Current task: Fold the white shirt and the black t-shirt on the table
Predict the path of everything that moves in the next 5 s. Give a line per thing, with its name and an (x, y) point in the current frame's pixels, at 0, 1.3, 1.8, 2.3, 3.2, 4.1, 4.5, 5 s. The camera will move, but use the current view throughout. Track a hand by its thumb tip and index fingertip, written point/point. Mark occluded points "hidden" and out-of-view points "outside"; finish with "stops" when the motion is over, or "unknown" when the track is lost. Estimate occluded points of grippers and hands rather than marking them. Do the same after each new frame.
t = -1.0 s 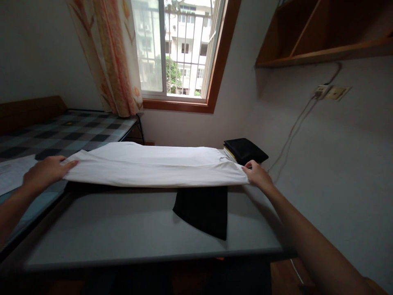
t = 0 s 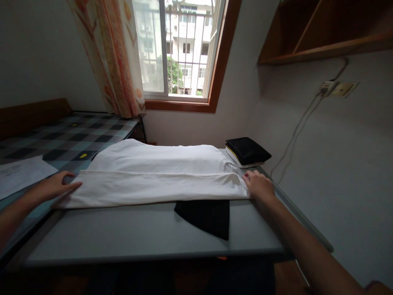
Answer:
right hand: (242, 177)/(243, 177) (227, 173)/(227, 172) (231, 172)/(230, 173) (219, 173)/(217, 169) (210, 170)/(207, 171) (212, 174)/(213, 178) stops

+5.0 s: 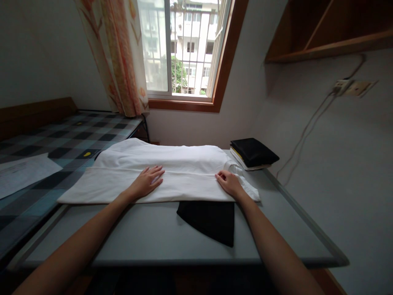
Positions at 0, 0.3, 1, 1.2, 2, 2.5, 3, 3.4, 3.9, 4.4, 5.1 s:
left hand: (162, 180)/(165, 172) (162, 180)/(165, 172) (162, 180)/(165, 172) (162, 176)/(165, 168) (153, 154)/(154, 153) stops
right hand: (216, 175)/(217, 179) (216, 175)/(217, 180) (216, 175)/(217, 180) (216, 175)/(217, 180) (214, 165)/(214, 168) (213, 145)/(214, 144) (210, 145)/(212, 146) stops

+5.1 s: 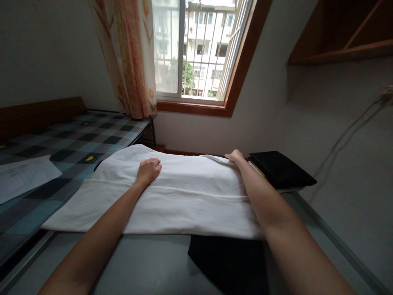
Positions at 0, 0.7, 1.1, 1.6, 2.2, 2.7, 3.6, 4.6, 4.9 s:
left hand: (159, 165)/(160, 163) (159, 165)/(161, 163) (159, 165)/(160, 163) (159, 164)/(161, 162) (159, 164)/(160, 162) (159, 165)/(160, 162) (198, 155)/(197, 155) (197, 150)/(196, 147) (197, 149)/(198, 147)
right hand: (221, 153)/(226, 152) (226, 156)/(226, 153) (221, 149)/(221, 148) (220, 144)/(221, 141) (227, 167)/(223, 168) (230, 166)/(230, 162) (235, 164)/(231, 163) (240, 157)/(239, 155) (244, 157)/(243, 155)

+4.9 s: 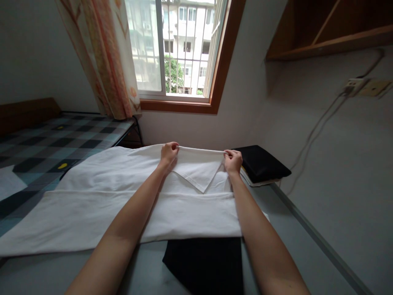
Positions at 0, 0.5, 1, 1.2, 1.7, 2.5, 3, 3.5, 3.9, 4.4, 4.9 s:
left hand: (179, 148)/(180, 146) (178, 146)/(179, 145) (178, 148)/(177, 147) (178, 149)/(178, 149) (178, 150)/(178, 150) (159, 156)/(161, 156) (121, 153)/(119, 155) (95, 153)/(98, 154) (85, 151)/(88, 151) (61, 165)/(60, 168) (58, 181)/(62, 181)
right hand: (226, 153)/(225, 151) (227, 153)/(224, 149) (226, 156)/(223, 154) (226, 159)/(223, 156) (217, 161)/(213, 152) (216, 158)/(214, 158) (216, 159)/(214, 159) (218, 156)/(215, 155) (218, 157)/(215, 155) (226, 167)/(222, 165) (231, 181)/(227, 176)

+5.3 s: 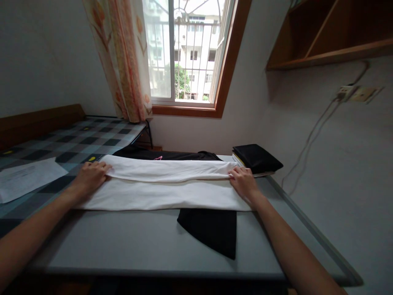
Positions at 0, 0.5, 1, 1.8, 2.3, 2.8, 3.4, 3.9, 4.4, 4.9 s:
left hand: (108, 173)/(111, 170) (182, 180)/(181, 175) (190, 177)/(191, 177) (191, 183)/(195, 183) (190, 184)/(194, 183) (169, 179)/(172, 179) (99, 170)/(103, 168) (94, 181)/(98, 180) (91, 181)/(93, 181) (87, 185)/(90, 186)
right hand: (231, 177)/(228, 175) (232, 173)/(229, 170) (235, 175)/(231, 174) (240, 183)/(236, 183) (240, 184)/(235, 183) (239, 187)/(234, 186) (240, 187)/(234, 186) (219, 185)/(215, 181) (186, 183)/(184, 183) (187, 186)/(185, 185)

